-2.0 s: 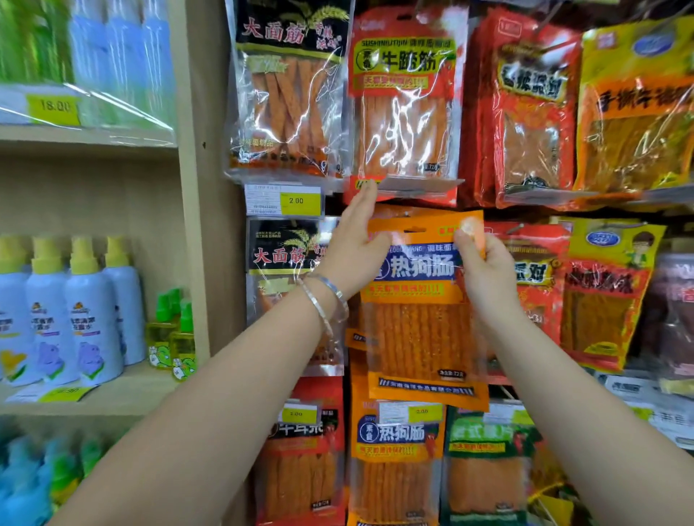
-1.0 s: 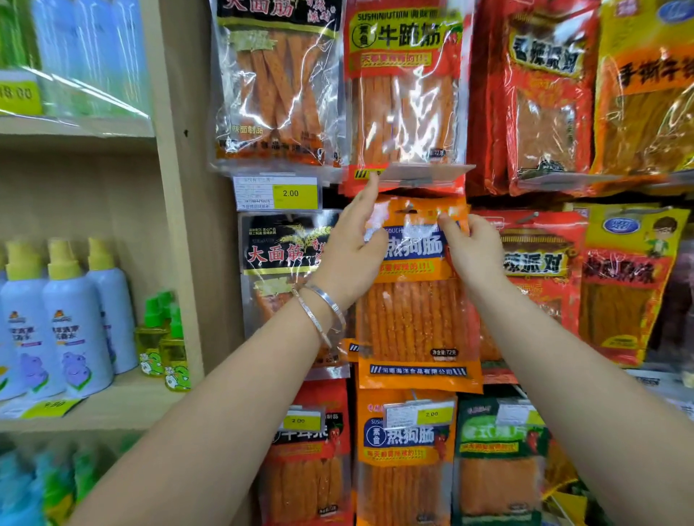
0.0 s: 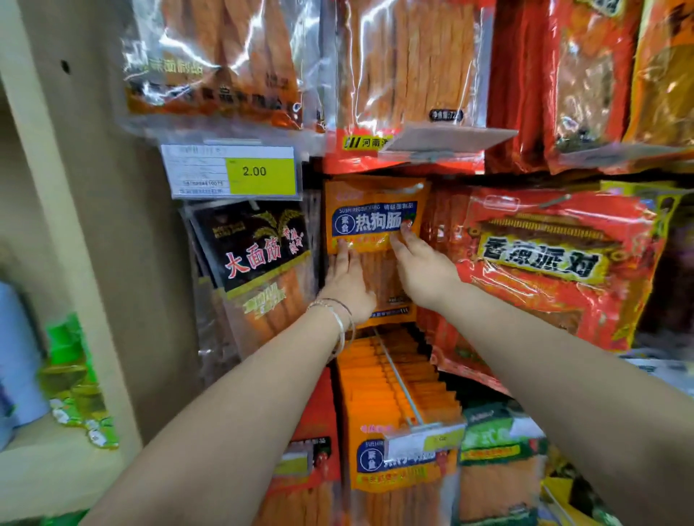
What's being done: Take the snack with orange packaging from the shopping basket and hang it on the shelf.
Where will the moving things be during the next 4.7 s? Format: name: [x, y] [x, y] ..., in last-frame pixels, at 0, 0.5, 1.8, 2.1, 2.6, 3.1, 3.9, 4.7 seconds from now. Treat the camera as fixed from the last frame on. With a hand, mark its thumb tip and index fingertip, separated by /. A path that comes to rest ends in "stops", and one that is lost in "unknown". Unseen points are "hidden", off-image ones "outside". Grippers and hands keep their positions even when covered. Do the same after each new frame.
orange snack packet: [375, 252] [380, 275] stops
left hand: [367, 290]/[349, 246] [368, 469]/[389, 444] unknown
right hand: [402, 264]/[394, 230] [444, 434]/[437, 421] outside outside outside outside outside outside

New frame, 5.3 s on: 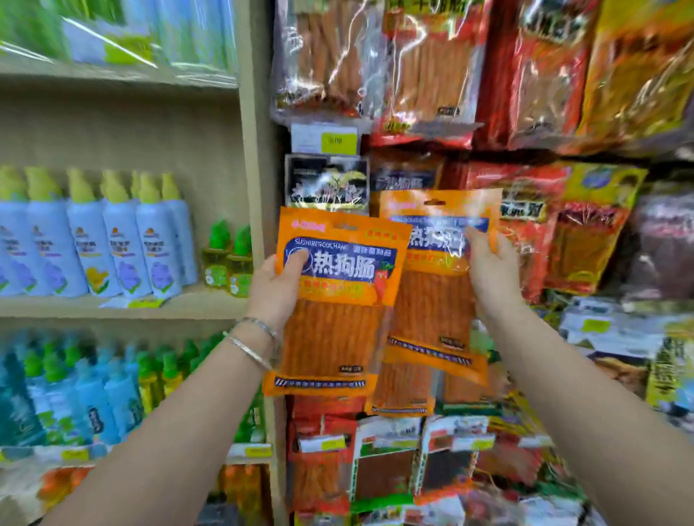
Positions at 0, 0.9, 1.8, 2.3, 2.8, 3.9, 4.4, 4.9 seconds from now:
orange snack packet: [334, 304] [383, 240] [438, 220] [422, 217] [405, 211] [398, 222] stops
orange snack packet: [436, 282] [445, 216] hidden hidden hidden hidden hidden hidden
left hand: [304, 249]/[308, 264] [365, 185]/[349, 194] [413, 177]/[403, 124] [408, 235]/[400, 188] [399, 252]/[388, 214] unknown
right hand: [466, 228]/[457, 231] [446, 187]/[458, 182] [465, 151]/[462, 176] [453, 189]/[484, 162] [420, 233]/[427, 196] [402, 427]/[396, 408] outside outside

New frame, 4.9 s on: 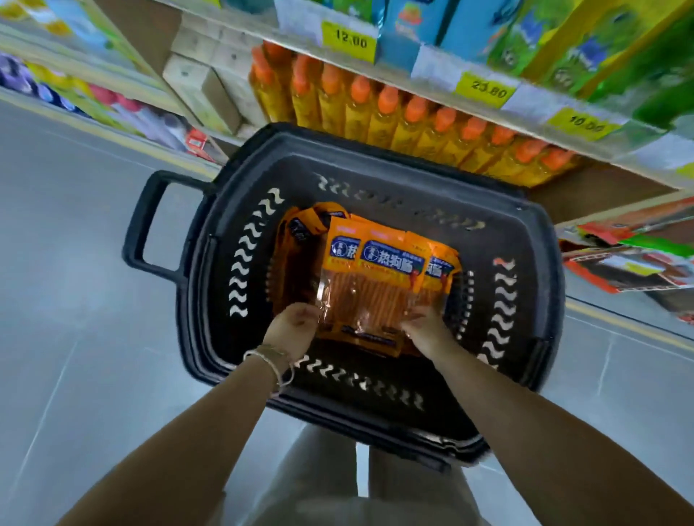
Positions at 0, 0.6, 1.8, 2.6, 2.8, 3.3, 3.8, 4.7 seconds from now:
orange snack packet: [382, 289] [384, 290] [322, 283] [390, 277] [560, 299] hidden hidden hidden
orange snack packet: [433, 284] [433, 284] [406, 289] [513, 299] outside hidden hidden hidden
left hand: [313, 319]/[317, 318] [303, 305]/[311, 301] [320, 288]/[320, 290] [383, 259]/[380, 258] [546, 288]/[520, 291] unknown
right hand: [394, 322]/[401, 317] [383, 306]/[407, 314] [383, 290]/[409, 291] [560, 311]/[543, 295] outside unknown

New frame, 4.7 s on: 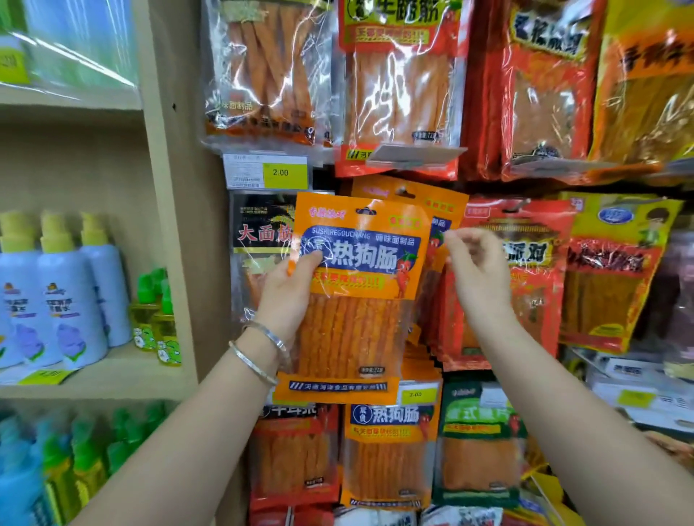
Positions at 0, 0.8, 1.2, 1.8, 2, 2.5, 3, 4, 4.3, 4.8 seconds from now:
orange snack packet: [352, 298] [418, 271] [406, 263] [376, 242] [375, 238] [371, 261] stops
left hand: [325, 247]/[328, 259] [377, 207]/[366, 147] [380, 270]/[370, 210] [376, 299]/[361, 253] [380, 291]/[363, 252] [340, 394]/[353, 369] outside outside outside outside
right hand: [443, 233]/[448, 234] [447, 193]/[441, 214] [440, 232]/[469, 203] [411, 262]/[401, 229] [410, 260]/[401, 227] [410, 363]/[407, 343] outside outside outside outside

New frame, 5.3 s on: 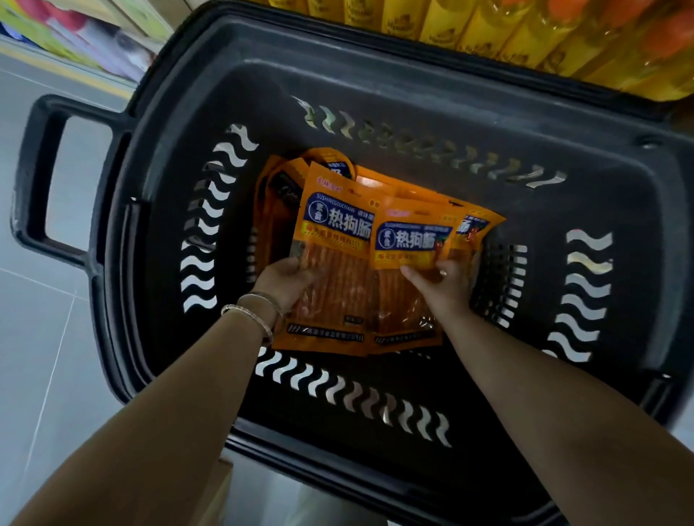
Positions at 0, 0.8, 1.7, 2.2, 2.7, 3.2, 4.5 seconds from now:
orange snack packet: [334, 262] [437, 293] hidden hidden hidden hidden hidden
orange snack packet: [415, 273] [612, 297] hidden hidden hidden hidden hidden
left hand: [325, 267]/[322, 276] [389, 224]/[381, 236] unknown
right hand: [404, 266]/[429, 267] [631, 310]/[590, 289] unknown

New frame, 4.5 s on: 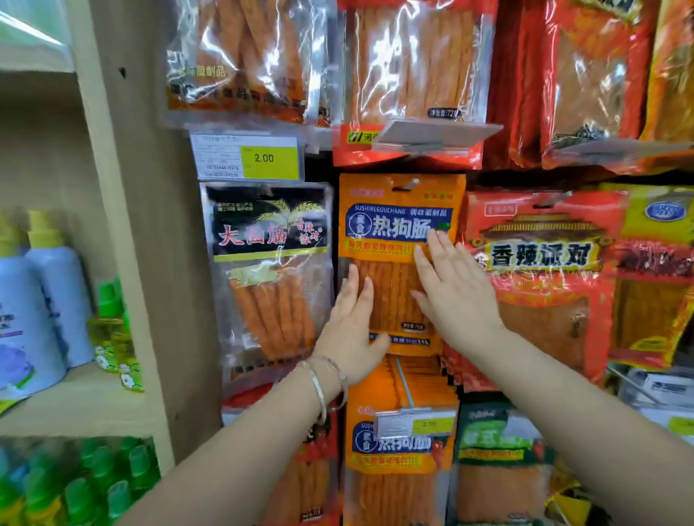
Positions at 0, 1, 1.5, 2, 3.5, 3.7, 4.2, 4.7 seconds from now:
left hand: [388, 329]/[369, 271] [348, 471]/[363, 446] outside outside outside outside outside outside
right hand: [421, 292]/[425, 246] [423, 425]/[420, 403] outside outside outside outside outside outside

